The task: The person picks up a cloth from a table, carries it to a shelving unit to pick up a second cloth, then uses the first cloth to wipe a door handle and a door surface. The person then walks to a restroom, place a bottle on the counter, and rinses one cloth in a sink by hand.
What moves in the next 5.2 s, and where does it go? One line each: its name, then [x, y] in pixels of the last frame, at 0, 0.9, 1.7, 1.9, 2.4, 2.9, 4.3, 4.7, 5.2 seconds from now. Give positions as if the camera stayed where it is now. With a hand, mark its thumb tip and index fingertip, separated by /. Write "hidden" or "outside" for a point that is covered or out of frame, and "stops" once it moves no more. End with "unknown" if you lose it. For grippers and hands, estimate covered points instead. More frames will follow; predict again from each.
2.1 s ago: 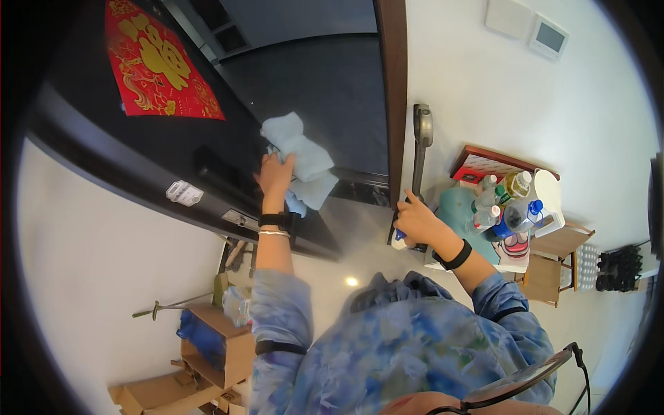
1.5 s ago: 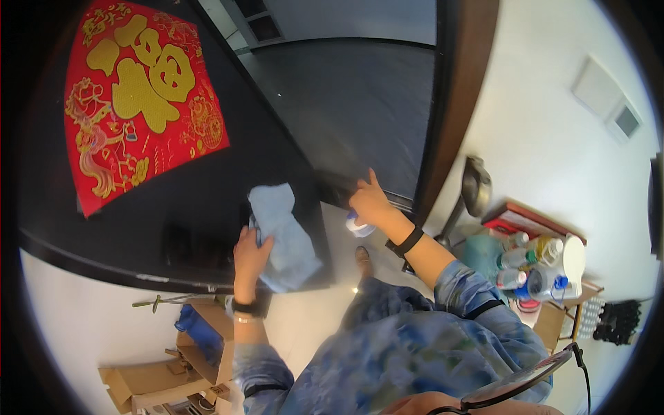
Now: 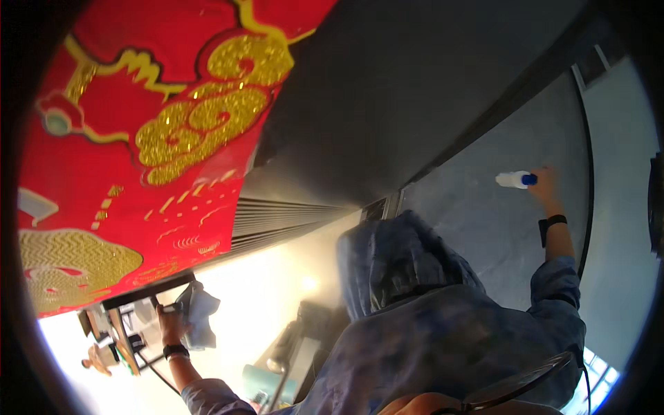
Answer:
light blue cloth: [200, 314] [213, 319] [228, 307] [231, 308] [234, 313] [236, 297] [271, 65] [268, 73] [284, 57]
white soap bottle with blue pump: [515, 179] [472, 146] [442, 123] [435, 124] [426, 125] [422, 103] [431, 94] [424, 86] [413, 76]
dark door with red decoration: [280, 145] [228, 203] [212, 224] [211, 222] [206, 224] [170, 179] hidden hidden hidden
left hand: [189, 327]/[175, 309] [205, 328]/[197, 316] [220, 320]/[211, 321] [222, 320]/[214, 319] [227, 329]/[220, 328] [231, 307]/[219, 301] [259, 70]/[253, 67] [255, 81]/[252, 78] [269, 65]/[265, 64]
right hand: [530, 185]/[530, 175] [490, 139]/[488, 131] [458, 112]/[450, 104] [452, 111]/[443, 103] [441, 112]/[433, 105] [440, 97]/[439, 90] [442, 99]/[448, 92] [434, 94]/[438, 84] [421, 79]/[429, 71]

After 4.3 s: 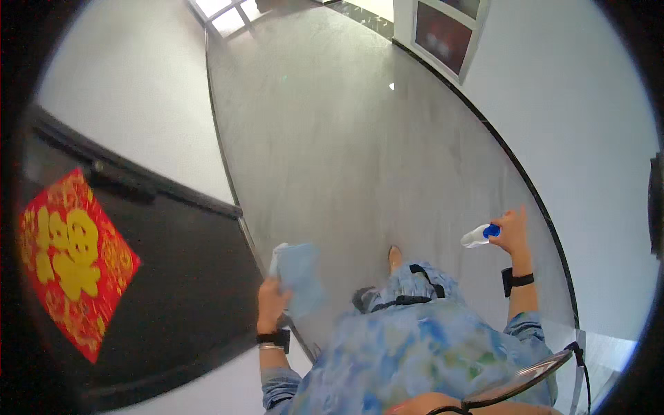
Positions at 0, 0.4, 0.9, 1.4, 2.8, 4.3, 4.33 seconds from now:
light blue cloth: [299, 278] [307, 297] [315, 275] [217, 338] outside outside outside
white soap bottle with blue pump: [479, 236] [476, 239] [472, 249] [402, 384] outside hidden hidden
left hand: [291, 292]/[282, 290] [302, 313]/[294, 309] [307, 293]/[297, 289] [212, 357]/[206, 347] outside outside outside
right hand: [493, 238]/[494, 225] [489, 244]/[488, 231] [483, 251]/[486, 236] [431, 389]/[442, 369] outside unknown

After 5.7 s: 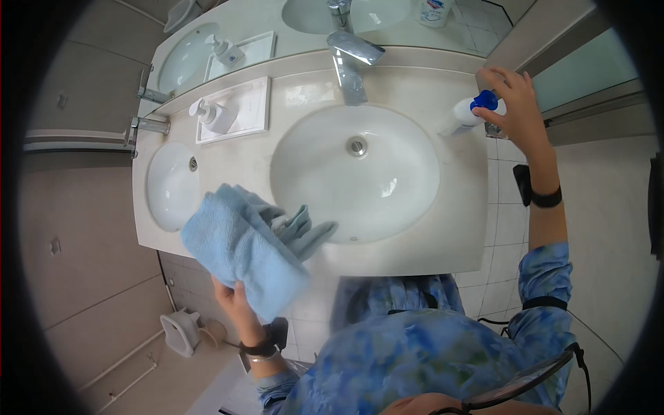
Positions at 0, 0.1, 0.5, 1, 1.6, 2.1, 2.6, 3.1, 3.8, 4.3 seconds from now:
light blue cloth: [244, 251] [245, 243] [258, 247] [271, 211] [297, 177] [253, 185] [313, 193] [456, 220] [419, 213] [439, 210]
grey-blue cloth: [303, 231] [303, 219] [306, 227] [325, 196] [352, 177] [317, 188] [381, 196] [484, 196] [475, 214] [478, 200]
left hand: [238, 279]/[229, 264] [239, 272]/[232, 259] [250, 271]/[242, 257] [266, 238]/[253, 219] [278, 194]/[284, 185] [286, 192]/[264, 144] [310, 217]/[308, 200] [441, 227]/[449, 209] [400, 224]/[412, 206] [423, 217]/[433, 202]
right hand: [482, 109]/[482, 88] [458, 119]/[460, 100] [391, 64]/[378, 52] [386, 44]/[379, 37] [401, 229]/[397, 217] [439, 223]/[436, 214] [405, 223]/[413, 183] [475, 244]/[479, 229] [497, 173]/[487, 162] [474, 252]/[475, 228]

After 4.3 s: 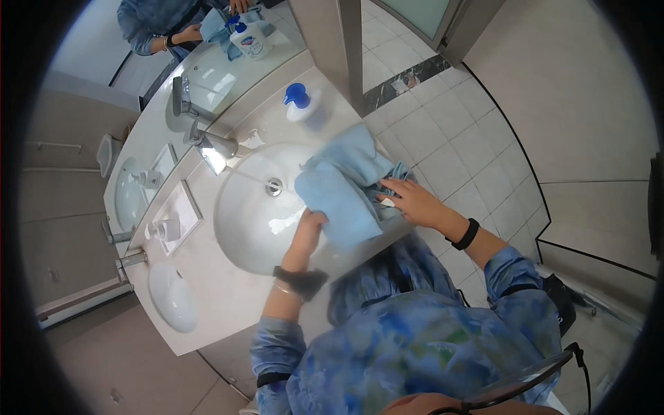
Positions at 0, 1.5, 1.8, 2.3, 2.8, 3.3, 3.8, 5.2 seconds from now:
light blue cloth: [337, 203] [261, 216] [262, 184] [258, 186] [258, 184] [265, 194] [270, 187] [263, 192]
grey-blue cloth: [371, 169] [355, 165] stops
left hand: [324, 218]/[331, 199] [253, 219]/[253, 205] [244, 188]/[252, 186] [238, 197]/[244, 191] [240, 193]/[252, 183] [255, 186]/[260, 179] [258, 194]/[255, 186] [246, 190]/[241, 183]
right hand: [400, 213]/[381, 195] [288, 207]/[272, 197] [260, 185]/[264, 176] [260, 165]/[256, 163] [257, 170]/[261, 157] [267, 183]/[260, 168] [264, 160]/[264, 156] [262, 185]/[261, 167]

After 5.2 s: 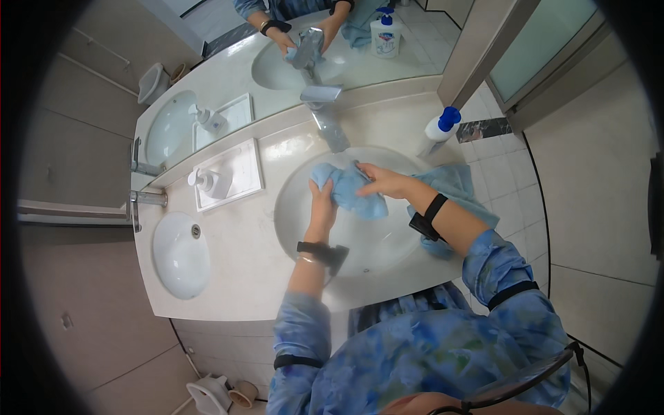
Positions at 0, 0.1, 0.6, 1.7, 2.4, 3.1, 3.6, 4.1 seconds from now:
light blue cloth: [349, 189] [354, 188] [350, 188] [359, 185] [356, 186] [348, 186] [339, 178] [346, 184]
left hand: [332, 179]/[324, 169] [330, 181]/[326, 171] [348, 183]/[343, 172] [342, 168]/[352, 167] [333, 170]/[341, 169] [327, 173]/[348, 170] [323, 167]/[331, 163] [330, 169]/[338, 167]
right hand: [357, 181]/[353, 163] [359, 186]/[354, 168] [345, 174]/[340, 164] [353, 164]/[345, 161] [342, 171]/[350, 160] [351, 168]/[344, 162] [351, 169]/[346, 176] [329, 177]/[334, 167]

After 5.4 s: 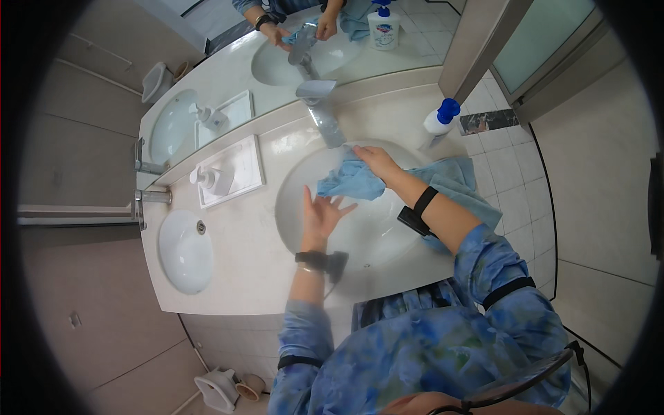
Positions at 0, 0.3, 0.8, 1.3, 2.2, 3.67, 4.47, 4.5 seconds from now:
light blue cloth: [352, 179] [346, 166] [337, 175] [357, 181] [343, 169] [312, 219] [362, 199] [368, 191]
left hand: [315, 188]/[333, 178] [345, 183]/[347, 174] [327, 166]/[329, 158] [341, 159]/[353, 159] [333, 158]/[337, 160] [290, 211]/[294, 203] [337, 182]/[347, 177] [342, 174]/[352, 169]
right hand: [352, 150]/[347, 157] [361, 158]/[359, 155] [345, 164]/[343, 159] [345, 161]/[348, 159] [349, 158]/[348, 161] [364, 105]/[353, 95] [474, 119]/[455, 101] [474, 120]/[456, 102]

